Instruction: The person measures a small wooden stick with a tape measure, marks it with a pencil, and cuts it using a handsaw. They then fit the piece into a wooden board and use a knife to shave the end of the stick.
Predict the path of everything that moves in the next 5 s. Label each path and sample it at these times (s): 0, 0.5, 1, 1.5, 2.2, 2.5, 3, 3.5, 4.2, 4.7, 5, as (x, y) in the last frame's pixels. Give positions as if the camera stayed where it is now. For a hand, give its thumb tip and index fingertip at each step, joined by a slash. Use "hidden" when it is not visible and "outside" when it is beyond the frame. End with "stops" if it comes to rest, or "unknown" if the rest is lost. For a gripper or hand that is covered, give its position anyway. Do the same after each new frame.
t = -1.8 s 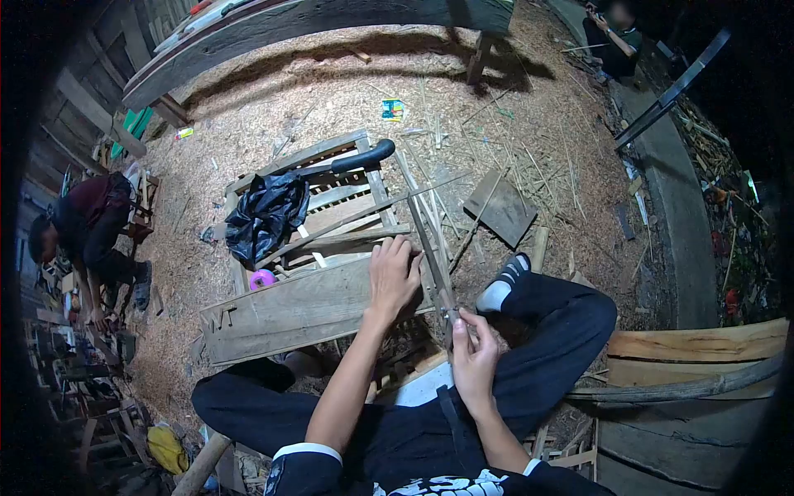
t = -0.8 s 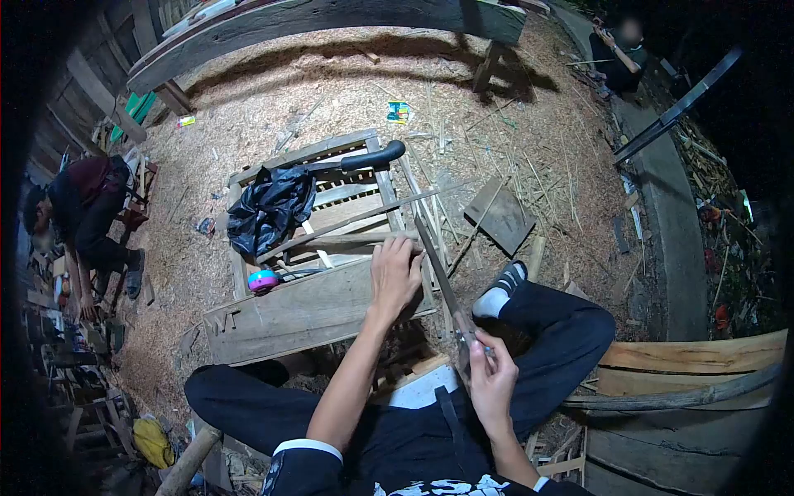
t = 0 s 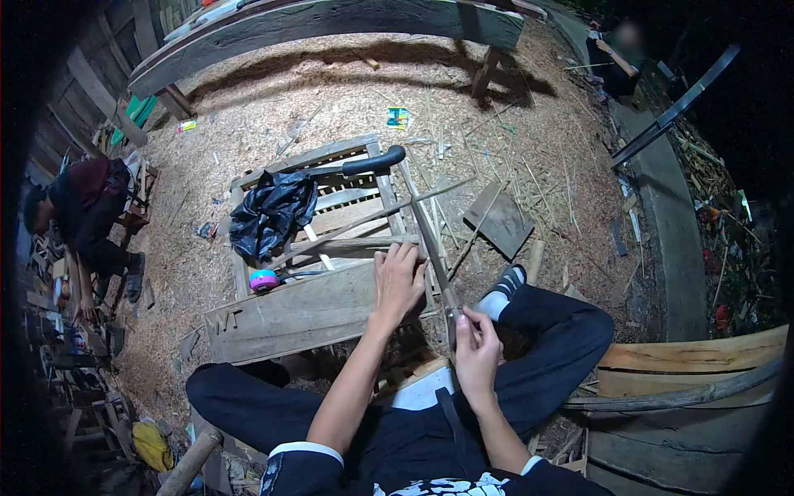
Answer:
handsaw with brown handle: (440, 275) (451, 297) (447, 294) (441, 281) (450, 299) (449, 306) (414, 286) (337, 220) stops
small thin wooden stick: (426, 260) (427, 262) (426, 261) (424, 261) (425, 263) (423, 260) (347, 275) (316, 278) (340, 288) (343, 279) (333, 296)
left hand: (426, 262)/(419, 257) (426, 261)/(419, 258) (424, 261)/(417, 257) (425, 264)/(419, 259) (425, 262)/(416, 258) (424, 259)/(414, 255) (340, 278)/(335, 274) (312, 282)/(307, 275) (337, 291)/(333, 281) (337, 292)/(339, 276) (328, 302)/(325, 292)
right hand: (462, 316)/(463, 310) (474, 335)/(474, 328) (466, 338)/(467, 329) (463, 332)/(466, 321) (472, 347)/(474, 335) (471, 350)/(474, 339) (421, 298)/(425, 283) (355, 258)/(352, 243) (355, 288)/(350, 276) (361, 284)/(349, 274) (354, 297)/(334, 289)

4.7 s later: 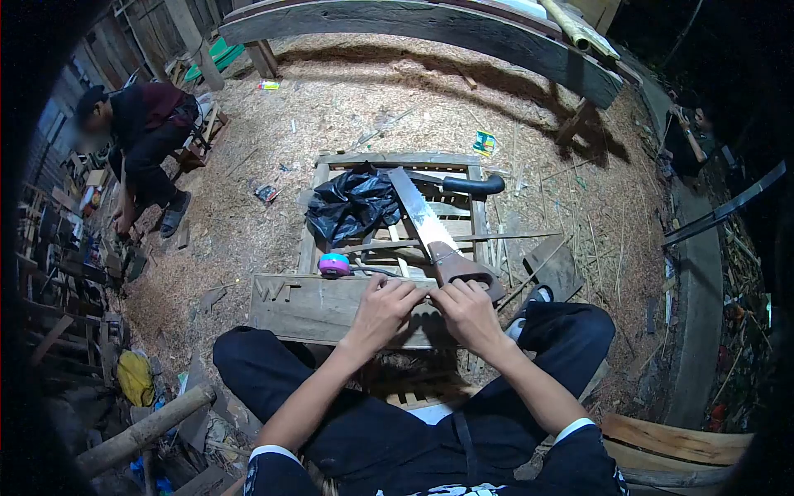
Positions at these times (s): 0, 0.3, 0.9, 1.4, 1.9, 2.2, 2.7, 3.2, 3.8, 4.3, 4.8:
handsaw with brown handle: (434, 236) (434, 236) (434, 236) (434, 236) (429, 235) (472, 280) (526, 295) (520, 303) (518, 309) (516, 318) (517, 329)
small thin wooden stick: (426, 291) (411, 305) (409, 283) (409, 294) (377, 294) (417, 291) (500, 287) (503, 294) (502, 296) stops
left hand: (415, 303)/(423, 288) (403, 310)/(404, 300) (395, 297)/(401, 281) (398, 298)/(397, 288) (368, 301)/(366, 289) (404, 300)/(408, 286) (496, 294)/(501, 284) (500, 296)/(502, 287) (500, 298)/(500, 291) (498, 295)/(497, 289) (490, 293)/(495, 286)
right hand: (441, 301)/(433, 288) (431, 312)/(416, 299) (420, 294)/(419, 280) (421, 298)/(424, 284) (441, 284)/(449, 255) (475, 295)/(481, 270) (523, 343)/(531, 333) (515, 348)/(523, 341) (515, 355)/(523, 347) (513, 364)/(519, 358) (513, 377)/(522, 369)

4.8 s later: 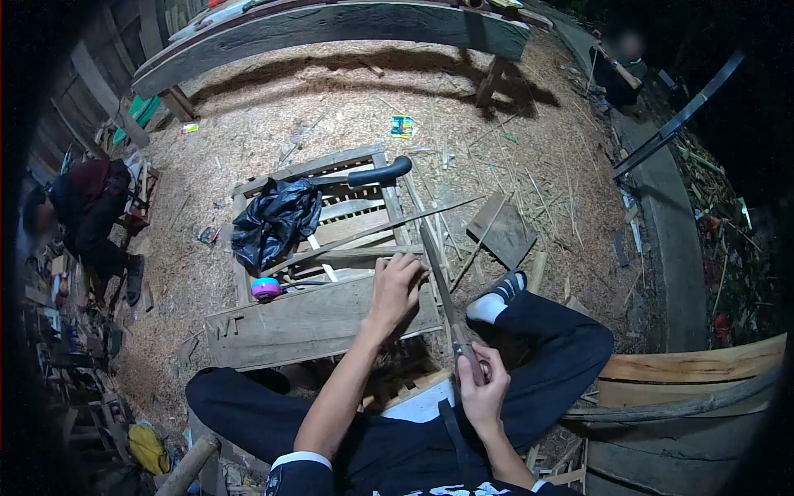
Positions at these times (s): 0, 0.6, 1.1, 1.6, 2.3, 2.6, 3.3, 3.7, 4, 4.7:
handsaw with brown handle: (449, 306) (439, 291) (452, 315) (450, 313) (451, 307) (458, 314) (463, 318) (464, 320) (457, 311) (451, 305)
right hand: (462, 355)/(471, 345) (452, 337)/(459, 329) (465, 361)/(474, 351) (465, 357)/(472, 350) (466, 348)/(473, 340) (472, 350)/(479, 341) (480, 357)/(486, 346) (484, 358)/(487, 349) (474, 348)/(479, 342) (466, 344)/(471, 336)

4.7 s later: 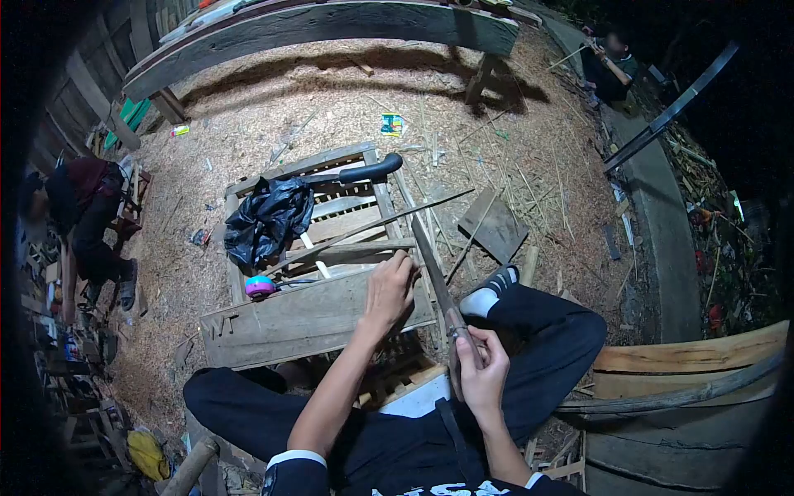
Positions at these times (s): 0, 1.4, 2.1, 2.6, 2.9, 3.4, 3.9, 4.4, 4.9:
handsaw with brown handle: (444, 298) (441, 289) (441, 290) (448, 306) (451, 313) (453, 318) (457, 323) stops
small thin wooden stick: (418, 269) (419, 276) (423, 284) (426, 285) (426, 285) (425, 283) stops
left hand: (415, 271)/(411, 266) (413, 287)/(411, 274) (429, 286)/(416, 279) (423, 286)/(417, 279) (428, 282)/(418, 278) (423, 280)/(414, 277) stops
right hand: (461, 337)/(465, 329) (457, 324)/(461, 318) (456, 325)/(459, 318) (463, 341)/(465, 334) (468, 347)/(470, 341) (470, 352)/(471, 347) (476, 358)/(477, 352) stops

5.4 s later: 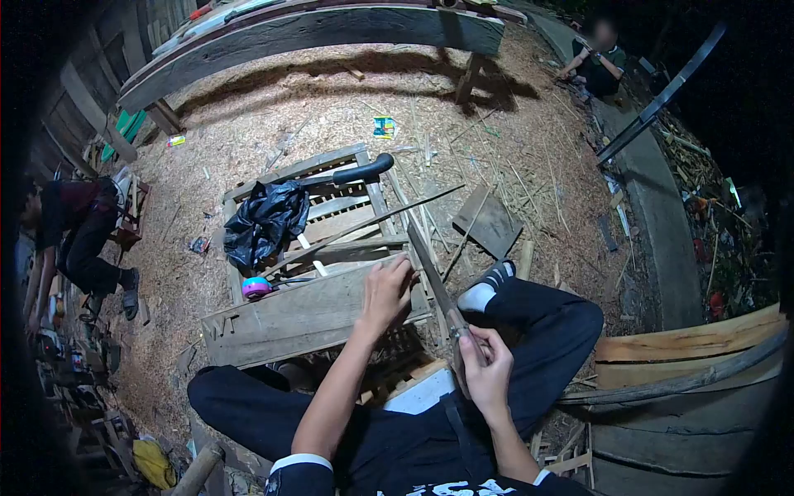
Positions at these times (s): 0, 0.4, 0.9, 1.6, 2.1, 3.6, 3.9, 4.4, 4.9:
handsaw with brown handle: (447, 304) (449, 307) (464, 313) (436, 287) (440, 297) (441, 298) (441, 300) (448, 305) (440, 292)
right hand: (464, 334)/(467, 328) (467, 343)/(470, 337) (484, 346)/(487, 338) (452, 321)/(455, 315) (459, 335)/(459, 333) (461, 332)/(461, 327) (456, 330)/(457, 326) (468, 337)/(468, 333) (457, 323)/(456, 320)

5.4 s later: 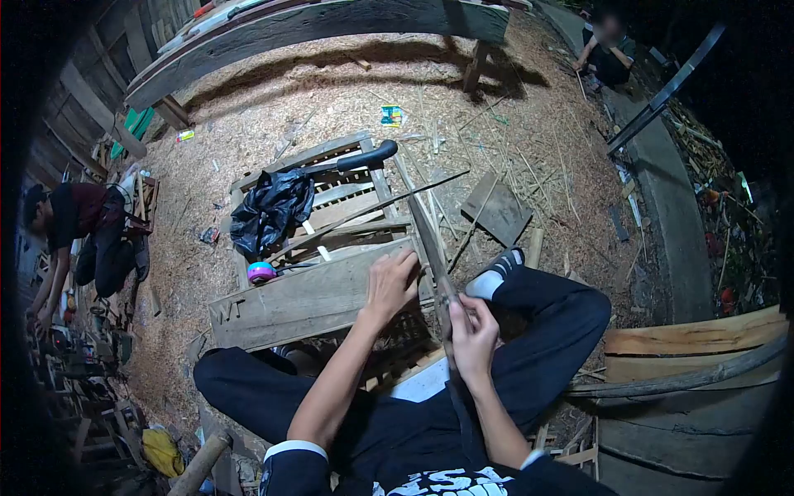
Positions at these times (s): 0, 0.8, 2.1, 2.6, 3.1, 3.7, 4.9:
handsaw with brown handle: (438, 272) (441, 275) (319, 228) (310, 226) stops
small thin wooden stick: (422, 268) (422, 267) (289, 251) (303, 248) (304, 245) (314, 255) (310, 254)
left hand: (418, 273)/(413, 261) (420, 274)/(415, 265) (286, 257)/(280, 248) (304, 257)/(296, 246) (297, 259)/(298, 243) (308, 259)/(302, 249) (307, 268)/(304, 250)
right hand: (457, 305)/(458, 302) (455, 307)/(455, 302) (325, 262)/(319, 242) (319, 246)/(304, 231) (320, 250)/(305, 236) (330, 254)/(322, 244) (325, 254)/(314, 244)

